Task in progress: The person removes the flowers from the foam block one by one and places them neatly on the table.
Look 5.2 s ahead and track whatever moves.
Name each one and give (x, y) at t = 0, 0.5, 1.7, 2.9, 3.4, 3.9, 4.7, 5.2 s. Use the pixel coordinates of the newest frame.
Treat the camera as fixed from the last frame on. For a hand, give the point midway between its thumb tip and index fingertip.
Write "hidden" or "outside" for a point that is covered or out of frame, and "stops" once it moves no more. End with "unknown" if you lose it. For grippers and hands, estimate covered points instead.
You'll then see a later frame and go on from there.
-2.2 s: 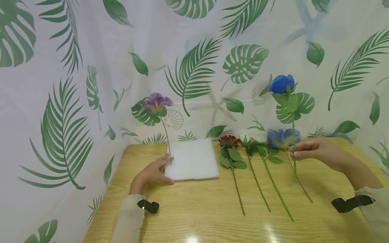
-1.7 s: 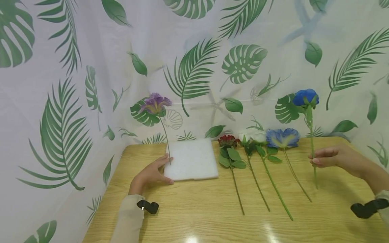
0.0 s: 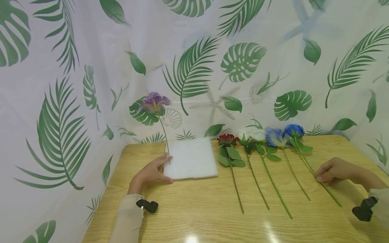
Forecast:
right hand: (313, 173) (312, 173) (308, 160) (215, 145) (186, 143) (177, 142) (174, 147) (173, 150)

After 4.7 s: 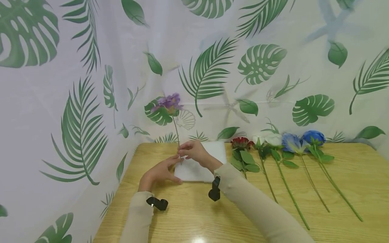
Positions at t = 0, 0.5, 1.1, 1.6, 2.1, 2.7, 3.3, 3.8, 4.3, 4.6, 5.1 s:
purple flower with thin stem: (175, 124) (176, 123) (177, 122) (180, 120) (189, 117) (218, 118) (246, 123) (265, 122) (296, 123) (314, 126) (337, 130)
right hand: (186, 148) (186, 151) (186, 150) (188, 147) (198, 145) (222, 149) (248, 152) (264, 153) (298, 152) (316, 155) (335, 159)

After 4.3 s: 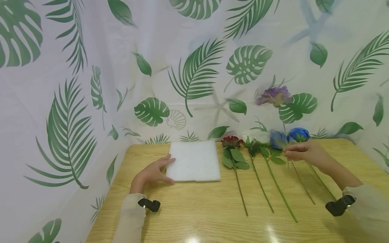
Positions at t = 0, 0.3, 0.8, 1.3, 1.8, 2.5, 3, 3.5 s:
purple flower with thin stem: (283, 121) (299, 123) (320, 127) (328, 135) (326, 147) (321, 153) stops
right hand: (285, 149) (301, 151) (319, 154) (329, 160) (330, 167) (327, 172) (328, 172) (330, 173)

